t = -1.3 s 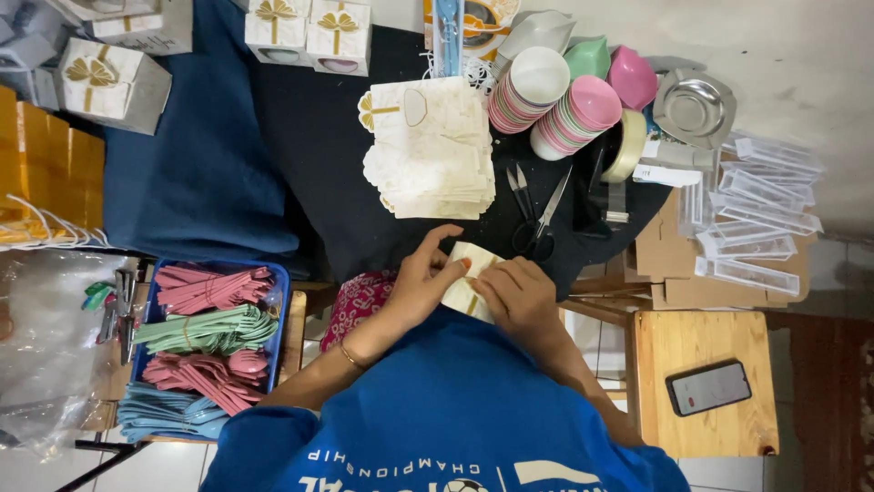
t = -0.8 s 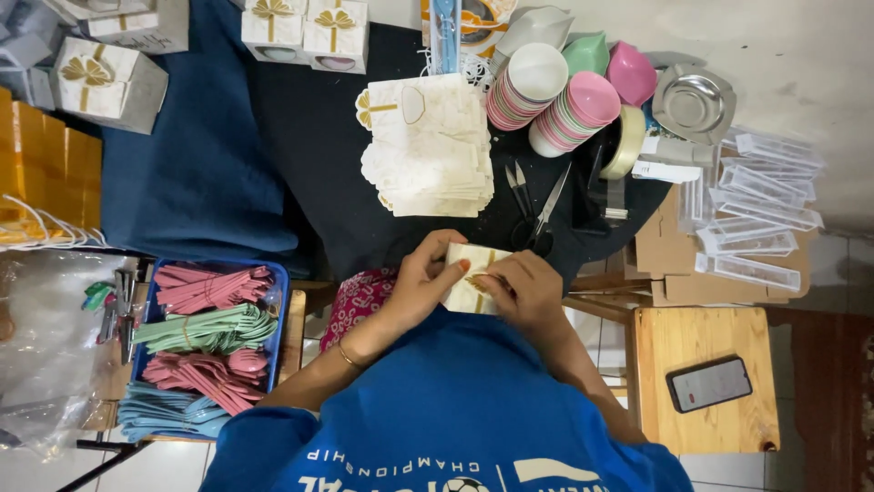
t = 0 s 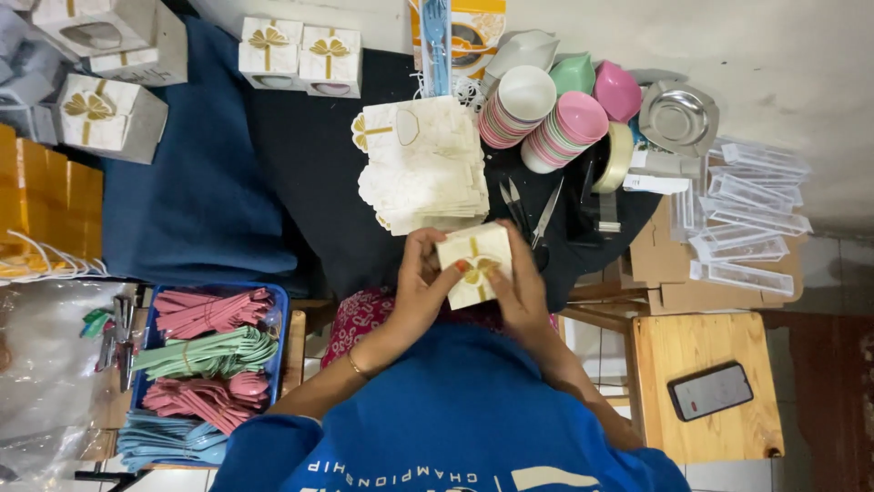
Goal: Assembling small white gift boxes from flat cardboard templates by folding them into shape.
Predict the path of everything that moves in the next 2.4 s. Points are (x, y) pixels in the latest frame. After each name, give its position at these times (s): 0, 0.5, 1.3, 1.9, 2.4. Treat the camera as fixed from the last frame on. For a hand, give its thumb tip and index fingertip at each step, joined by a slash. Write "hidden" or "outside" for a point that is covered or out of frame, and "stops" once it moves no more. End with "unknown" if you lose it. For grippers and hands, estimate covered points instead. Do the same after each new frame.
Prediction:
small white gift box with gold bow: (475, 265) (445, 252) (369, 74) (381, 61) (382, 58)
left hand: (463, 262)/(443, 239) (430, 234)/(422, 228) (395, 104)/(324, 55) (417, 79)/(360, 62) (405, 92)/(376, 74)
right hand: (492, 270)/(503, 224) (469, 258)/(473, 217) (470, 269)/(483, 228) (491, 290)/(481, 266) (490, 292)/(480, 270)

